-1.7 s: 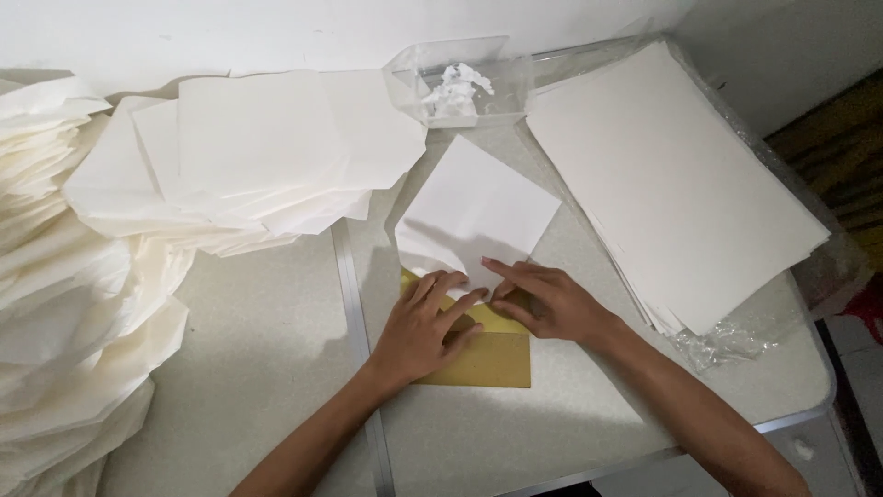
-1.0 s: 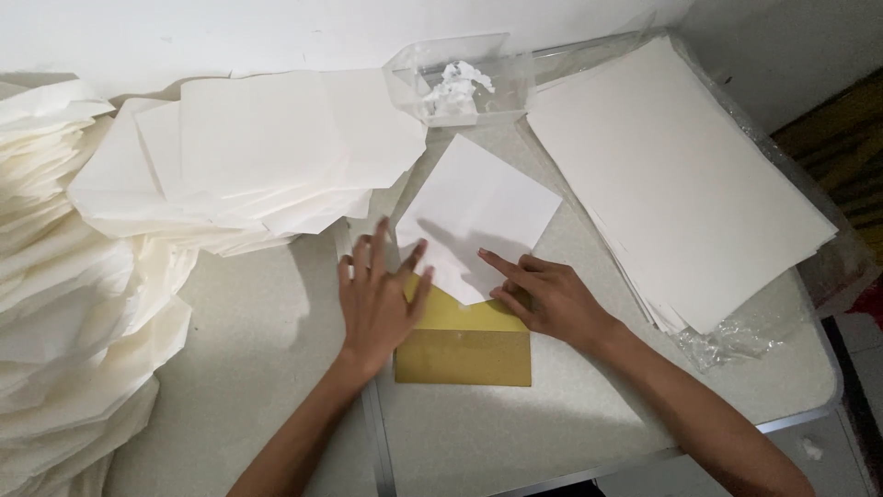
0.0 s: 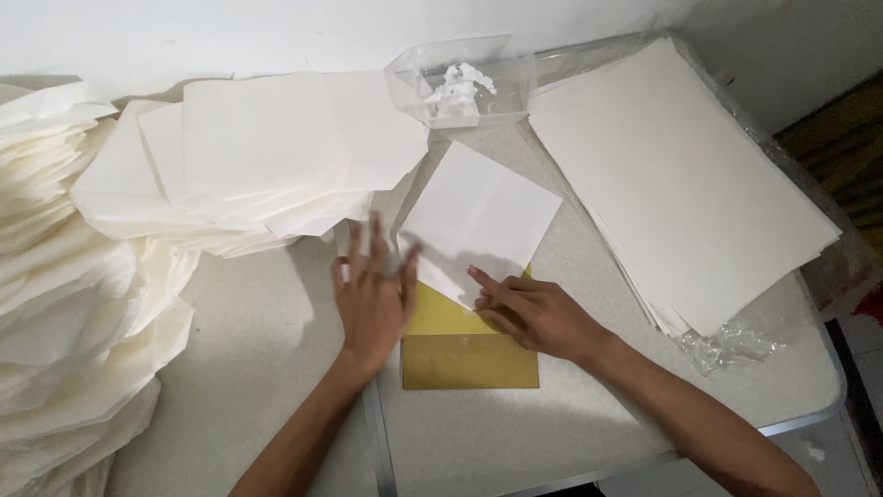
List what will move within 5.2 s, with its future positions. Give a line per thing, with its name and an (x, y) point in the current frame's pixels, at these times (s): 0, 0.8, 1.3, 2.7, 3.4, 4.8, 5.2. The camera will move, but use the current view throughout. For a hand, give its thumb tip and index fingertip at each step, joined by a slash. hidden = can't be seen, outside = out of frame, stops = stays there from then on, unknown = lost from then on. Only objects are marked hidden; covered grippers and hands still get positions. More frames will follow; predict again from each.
folded white paper bag: (480, 224) (475, 244) (476, 255) (472, 251) (467, 249) (549, 248) (557, 214)
yellow cardboard template: (462, 322) (462, 322) (462, 322) (462, 322) (462, 322) (458, 287) (468, 279)
left hand: (415, 261)/(418, 253) (439, 282)/(423, 231) (405, 260)/(404, 216) (467, 325)/(475, 326) (464, 314)/(468, 317) (433, 267)/(430, 279) (459, 289)/(455, 277)
right hand: (486, 316)/(468, 274) (473, 341)/(449, 314) (490, 340)/(466, 324) (491, 325)/(487, 321) (496, 318)/(487, 318) (669, 227)/(692, 237) (601, 235)/(628, 263)

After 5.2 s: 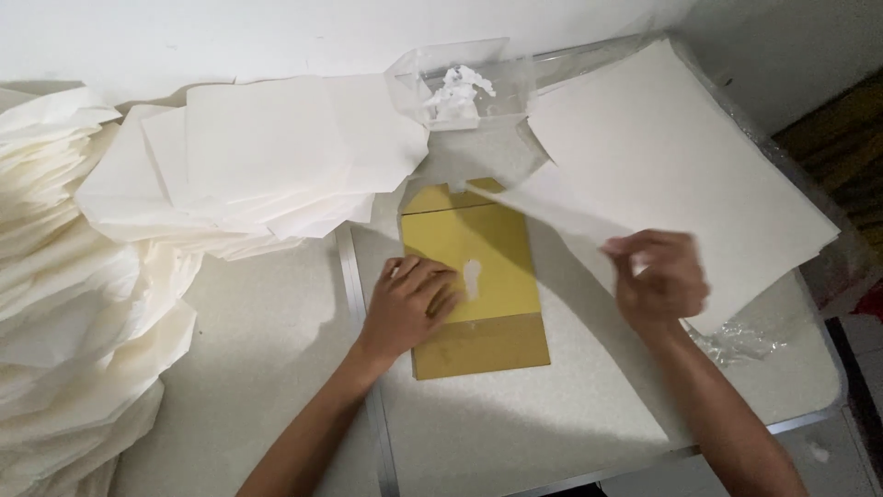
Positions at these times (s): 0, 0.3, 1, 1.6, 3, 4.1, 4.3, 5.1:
folded white paper bag: (559, 214) (522, 190) (262, 134) (228, 137) (223, 143) stops
yellow cardboard template: (473, 276) (469, 279) (472, 263) (471, 272) (456, 313) (434, 378) (462, 418) (486, 232)
large white paper sheet: (679, 179) (679, 179) (679, 179) (679, 179) (663, 204) (571, 277) (529, 272) (464, 419)
left hand: (462, 289)/(457, 277) (457, 305)/(464, 283) (450, 314)/(437, 317) (452, 311)/(444, 311) (447, 294)/(416, 216) (277, 354)/(295, 354) (363, 363)/(355, 350) (449, 316)/(422, 318)
right hand: (603, 235)/(631, 262) (579, 230)/(579, 242) (240, 250)/(214, 248) (173, 213)/(111, 176) (555, 228)/(554, 181) (518, 259)/(498, 220) (537, 256)/(484, 228) (586, 247)/(580, 214)

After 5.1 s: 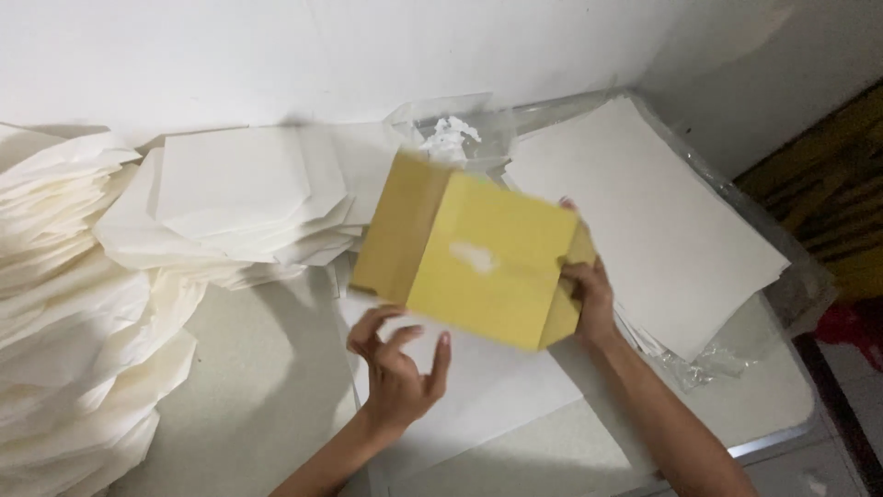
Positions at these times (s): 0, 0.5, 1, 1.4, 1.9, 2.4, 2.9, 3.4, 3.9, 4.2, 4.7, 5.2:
yellow cardboard template: (473, 257) (472, 272) (466, 310) (479, 290) (474, 288) (464, 296) (468, 302) (458, 298) (457, 299) (456, 302) (460, 296) (456, 271)
large white paper sheet: (469, 387) (469, 387) (469, 387) (449, 394) (453, 397) (463, 404) stops
left hand: (440, 334)/(415, 334) (394, 286)/(395, 254) (421, 312)/(421, 296) (415, 311)/(415, 288) (411, 308)/(403, 274) (417, 310)/(402, 271) (422, 312)/(398, 267) (416, 305)/(399, 266) (412, 305)/(396, 269) (411, 309)/(395, 274) (410, 319)/(401, 280) (407, 313)/(396, 273)
right hand: (564, 271)/(558, 243) (664, 245)/(534, 222) (499, 282)/(532, 205) (508, 265)/(548, 203) (505, 269)/(541, 211) (499, 281)/(527, 216) (497, 277)/(525, 217) (499, 270)/(521, 219) (503, 266)/(514, 225) (502, 264)/(512, 226) (509, 274)/(512, 239) (507, 274)/(518, 222)

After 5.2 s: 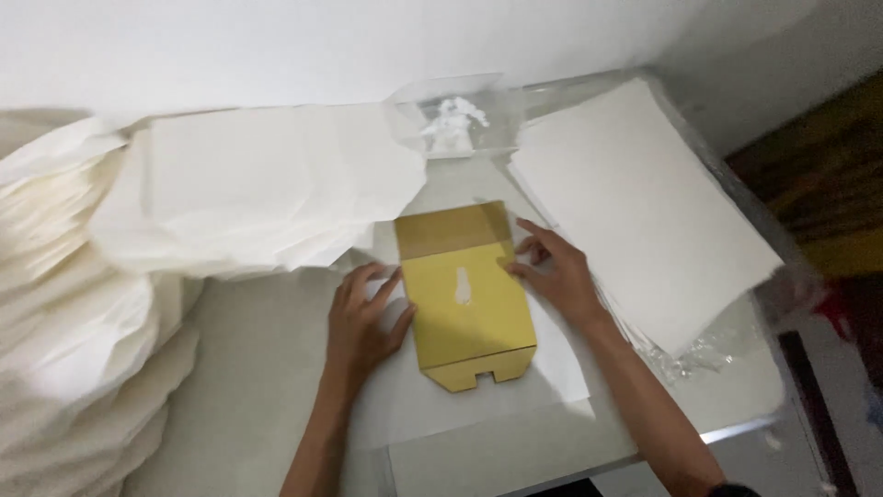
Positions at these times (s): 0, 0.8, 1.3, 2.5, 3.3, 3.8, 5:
yellow cardboard template: (465, 293) (466, 292) (469, 299) (441, 317) (440, 310) stops
large white paper sheet: (469, 399) (469, 399) (475, 399) (489, 363) (489, 357) (486, 349) (482, 350)
left hand: (409, 309)/(398, 270) (407, 305)/(400, 270) (407, 306)/(398, 273) (402, 305)/(401, 275) (419, 337)/(392, 267) (481, 273)/(500, 251) (504, 269)/(504, 255)
right hand: (509, 271)/(521, 220) (513, 271)/(522, 218) (519, 261)/(520, 223) (482, 299)/(480, 246) (472, 311)/(466, 263) (474, 315)/(532, 235) (512, 289)/(543, 211)

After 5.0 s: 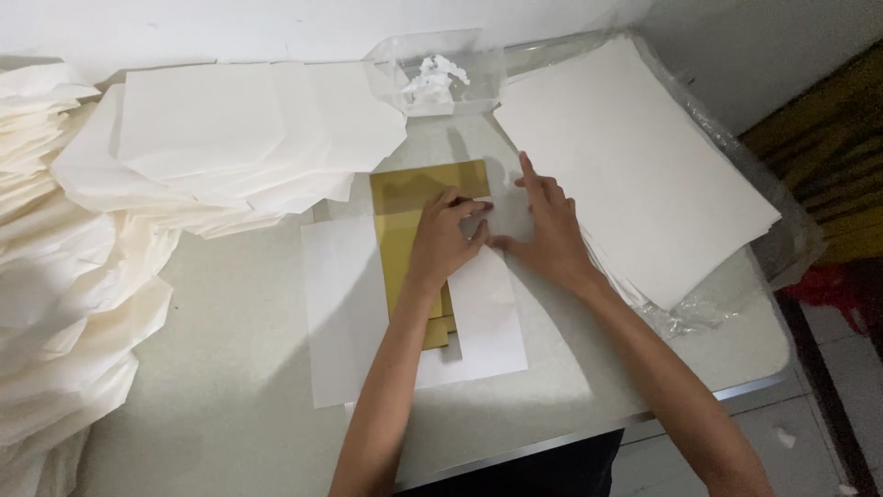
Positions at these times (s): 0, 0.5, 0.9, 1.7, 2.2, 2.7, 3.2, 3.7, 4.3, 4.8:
left hand: (486, 224)/(487, 210) (485, 222)/(486, 210) (483, 224)/(491, 207) (457, 279)/(443, 227) (458, 274)/(439, 224) (456, 278)/(444, 228) (460, 276)/(432, 229) (460, 279)/(434, 238) stops
right hand: (493, 241)/(524, 156) (501, 339)/(521, 229) (519, 374)/(532, 262) (450, 148)/(443, 117) (424, 106)/(423, 104) (444, 126)/(444, 94) (465, 220)/(443, 215) (469, 215)/(444, 209) (475, 221)/(436, 196) (476, 222)/(437, 200)

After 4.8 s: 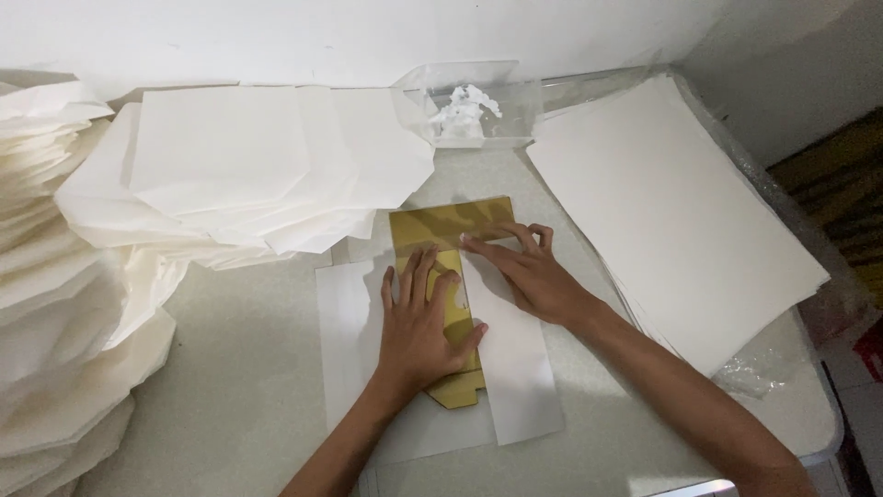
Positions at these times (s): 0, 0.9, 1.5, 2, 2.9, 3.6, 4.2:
left hand: (486, 330)/(459, 284) (486, 330)/(459, 284) (485, 330)/(458, 283) (486, 330)/(459, 284) (485, 329)/(465, 267) (486, 328)/(450, 255) (482, 328)/(443, 248)
right hand: (503, 267)/(464, 243) (497, 265)/(467, 237) (501, 267)/(473, 271) (499, 272)/(470, 276) (497, 296)/(466, 292) (504, 277)/(473, 275) (494, 298)/(471, 320)

